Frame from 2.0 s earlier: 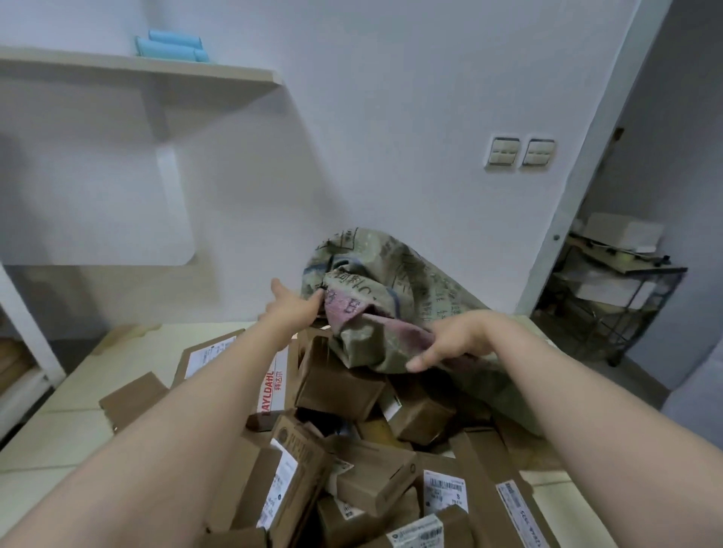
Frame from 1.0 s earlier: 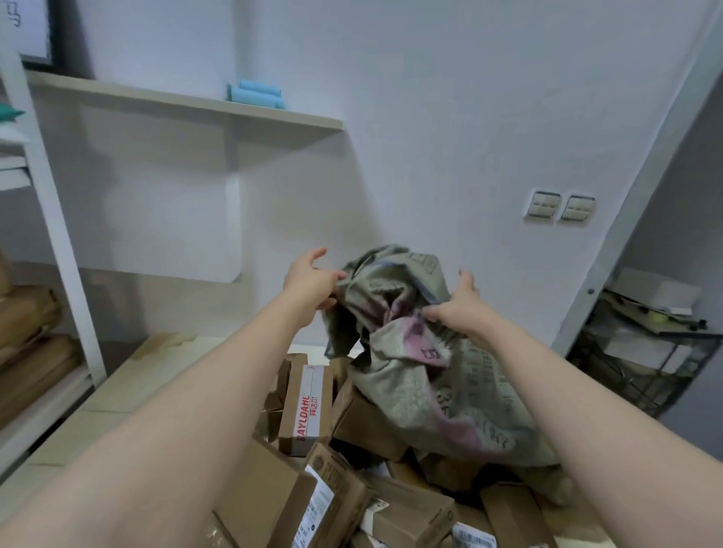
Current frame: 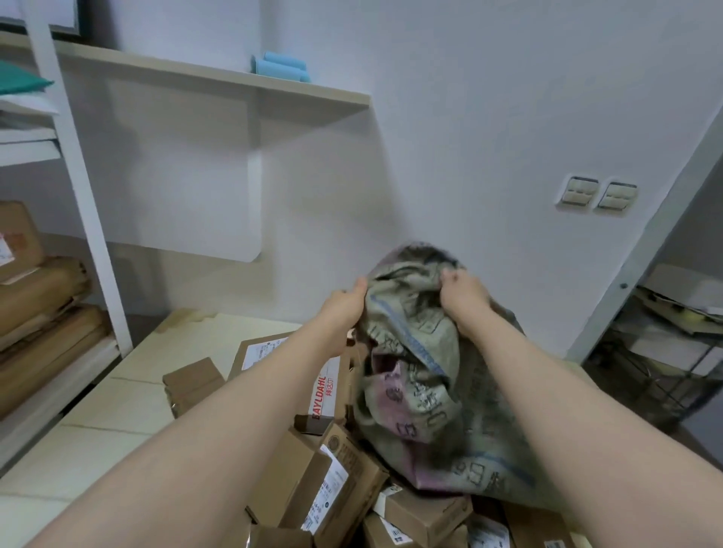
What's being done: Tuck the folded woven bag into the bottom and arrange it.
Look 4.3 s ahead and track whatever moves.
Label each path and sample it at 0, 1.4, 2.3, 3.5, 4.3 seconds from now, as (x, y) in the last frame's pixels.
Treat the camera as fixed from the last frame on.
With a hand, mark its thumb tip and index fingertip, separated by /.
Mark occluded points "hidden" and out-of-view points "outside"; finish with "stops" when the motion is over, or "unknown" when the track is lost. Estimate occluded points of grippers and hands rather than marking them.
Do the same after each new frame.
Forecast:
green woven bag: (435, 379) (353, 374) (387, 359) (473, 420) (367, 353)
left hand: (367, 270)/(354, 299) (235, 328)/(224, 299) (322, 341)/(333, 333) (418, 428)/(393, 409) (384, 335)/(379, 324)
right hand: (447, 270)/(445, 283) (416, 377)/(411, 363) (459, 405)/(519, 339) (581, 445)/(593, 435) (436, 333)/(449, 331)

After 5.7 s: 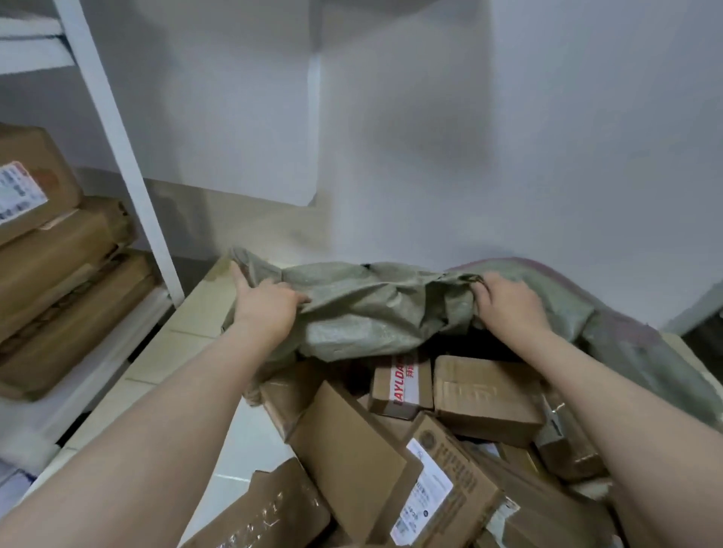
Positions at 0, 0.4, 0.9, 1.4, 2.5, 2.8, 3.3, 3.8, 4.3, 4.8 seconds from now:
green woven bag: (429, 311) (451, 320) (478, 330) (503, 315) (429, 318) (406, 317) (378, 314) (416, 321) (390, 331) (388, 340)
left hand: (283, 300)/(309, 293) (332, 298)/(340, 293) (622, 400)/(672, 335) (592, 314)/(592, 318) (584, 356)/(569, 314) (537, 303)/(507, 284) (514, 321)/(503, 306) (557, 270)/(556, 272) (497, 294)/(567, 239) (438, 327)/(445, 310)
right hand: (477, 279)/(484, 287) (468, 318)/(477, 304) (620, 403)/(662, 358) (633, 374)/(671, 356) (619, 314)/(605, 326) (587, 294)/(557, 282) (551, 292)/(565, 293) (569, 269)/(597, 267) (522, 312)/(506, 297) (473, 310)/(485, 319)

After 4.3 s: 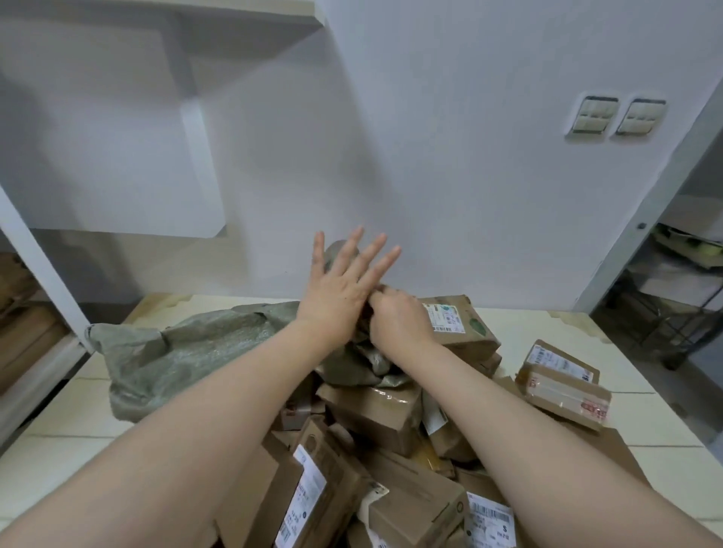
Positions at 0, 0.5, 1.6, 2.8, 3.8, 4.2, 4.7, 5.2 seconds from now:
green woven bag: (249, 345) (264, 354) (279, 351) (380, 358) (328, 285) (295, 294) (302, 302) (234, 323)
left hand: (354, 297)/(391, 240) (302, 335)/(320, 318) (324, 302)/(297, 289) (389, 271)/(373, 295) (302, 285)/(291, 281) (299, 321)/(251, 192) (290, 282)/(253, 264) (202, 315)/(196, 310)
right hand: (375, 310)/(367, 298) (336, 314)/(354, 321) (331, 320)/(323, 314) (400, 315)/(445, 297) (341, 270)/(330, 282) (307, 321)/(353, 245) (348, 291)/(415, 254) (242, 298)/(276, 294)

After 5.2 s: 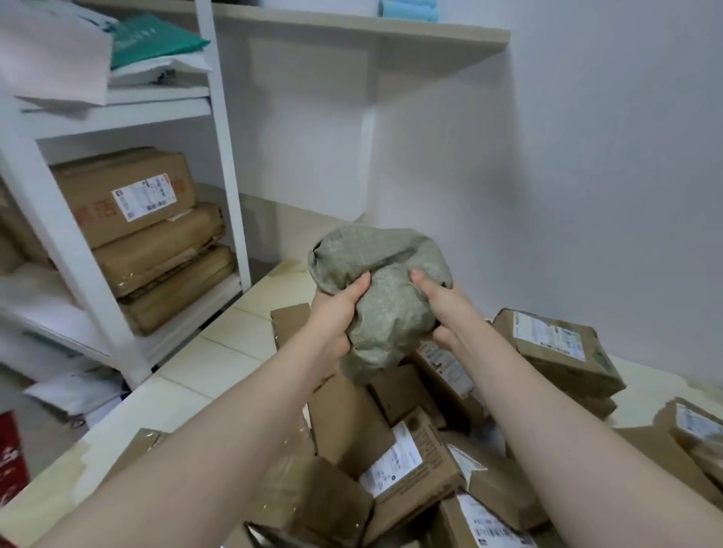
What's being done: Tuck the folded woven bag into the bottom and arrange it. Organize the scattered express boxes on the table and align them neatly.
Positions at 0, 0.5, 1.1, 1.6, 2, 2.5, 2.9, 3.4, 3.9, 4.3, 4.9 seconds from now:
green woven bag: (381, 288) (299, 247) (283, 248) (288, 265) (289, 257) (288, 263) stops
taped box with green markings: (559, 350) (559, 350) (559, 350) (559, 350) (559, 350) (559, 350) (559, 350) (559, 350) (559, 350) (549, 325) (547, 324)
small box with large label and white tape: (448, 375) (448, 375) (448, 375) (448, 375) (448, 375) (448, 375) (448, 375) (448, 375) (421, 293) (402, 285) (403, 291)
brown box with glossy clear tape: (488, 398) (488, 398) (488, 398) (488, 398) (488, 398) (488, 398) (488, 398) (565, 422) (568, 423) (567, 428) (565, 436)
flat printed box with label over its edge: (497, 480) hidden hidden hidden hidden hidden (494, 485) (471, 457) (484, 453) (484, 453) (476, 444)
long printed box with white label: (407, 469) (407, 469) (407, 469) (407, 469) (407, 469) (407, 469) (407, 469) (365, 430) (356, 403) stops
left hand: (375, 271)/(364, 268) (272, 217)/(234, 217) (300, 278)/(292, 239) (308, 284)/(299, 260) (310, 277)/(287, 245) (372, 306)/(358, 268) (489, 471)/(496, 386) (428, 415)/(438, 362) (443, 335)/(450, 302) (422, 331)/(443, 314) (458, 446)/(439, 416)
right hand: (403, 267)/(417, 273) (320, 235)/(310, 251) (292, 247)/(312, 241) (302, 268)/(307, 253) (304, 273)/(316, 255) (372, 316)/(373, 299) (480, 435)/(505, 389) (481, 429)/(506, 402) (496, 385)/(510, 361) (502, 376)/(520, 350) (472, 475)/(475, 427)

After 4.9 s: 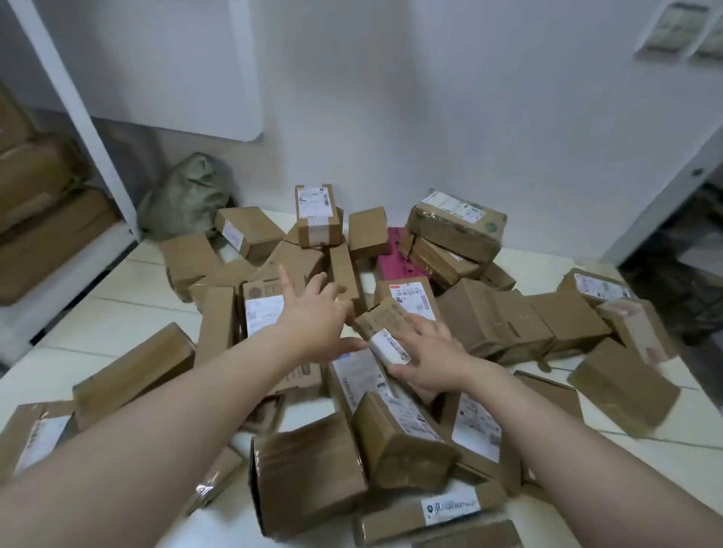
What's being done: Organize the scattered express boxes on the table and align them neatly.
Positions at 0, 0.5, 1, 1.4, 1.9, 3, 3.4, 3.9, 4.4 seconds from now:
small box with red-printed tape: (638, 329) (638, 329) (638, 329) (638, 329) (638, 329) (638, 329) (623, 317) (635, 328) (645, 332)
box with green tape: hidden (46, 511) (46, 511) (43, 496) (21, 468) hidden hidden hidden hidden
plain brown carton: (307, 472) (309, 478) (250, 452) (237, 435) hidden hidden hidden hidden hidden
small carton with shipping label: (401, 441) (385, 454) (396, 455) (396, 455) (383, 460) hidden hidden hidden hidden
plain tan box: (568, 320) (568, 320) (568, 320) (568, 320) (568, 320) (568, 320) (575, 315) (559, 311) (593, 310)
left hand: (369, 341)/(352, 320) (333, 469)/(352, 375) (228, 472)/(189, 364) (81, 496)/(61, 404) (288, 415)/(283, 350) (511, 351)/(520, 317) (563, 317)/(566, 289) (615, 298)/(603, 284) (608, 303)/(595, 261)
right hand: (388, 365)/(390, 324) (400, 533)/(370, 416) (251, 475)/(290, 396) (260, 449)/(256, 378) (358, 488)/(411, 425) (597, 364)/(617, 334) (622, 326)/(649, 298) (647, 315)/(680, 301) (678, 308)/(695, 313)

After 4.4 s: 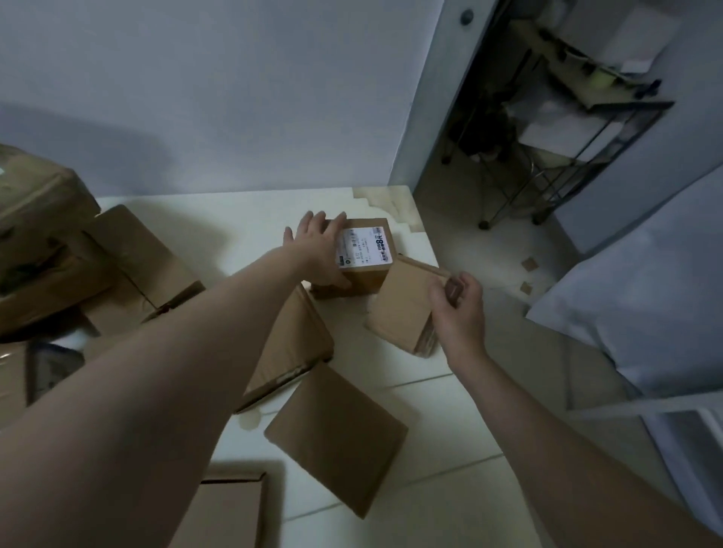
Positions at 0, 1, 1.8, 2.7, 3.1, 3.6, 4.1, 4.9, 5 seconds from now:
small brown box with white label: (356, 255) (342, 208) (340, 200) stops
small box with red-printed tape: (411, 305) (395, 206) (394, 196) stops
taped box with green markings: (34, 209) (34, 209) (34, 209) (34, 209) (34, 209) outside outside outside outside
box with blue Chinese characters: (136, 266) (136, 266) (136, 266) (136, 266) (136, 266) (167, 236) (195, 242) (215, 227) (192, 226)
left hand: (352, 281)/(339, 208) (324, 236)/(321, 198) outside outside outside (92, 194)/(48, 120) (67, 233)/(46, 155) (29, 246)/(27, 164) (40, 248)/(32, 166)
right hand: (434, 277)/(464, 270) (404, 231)/(402, 211) (72, 403)/(63, 339) outside (26, 258)/(47, 217) (143, 241)/(156, 203) (182, 291)/(210, 217) (225, 222)/(269, 222) (173, 224)/(247, 201)

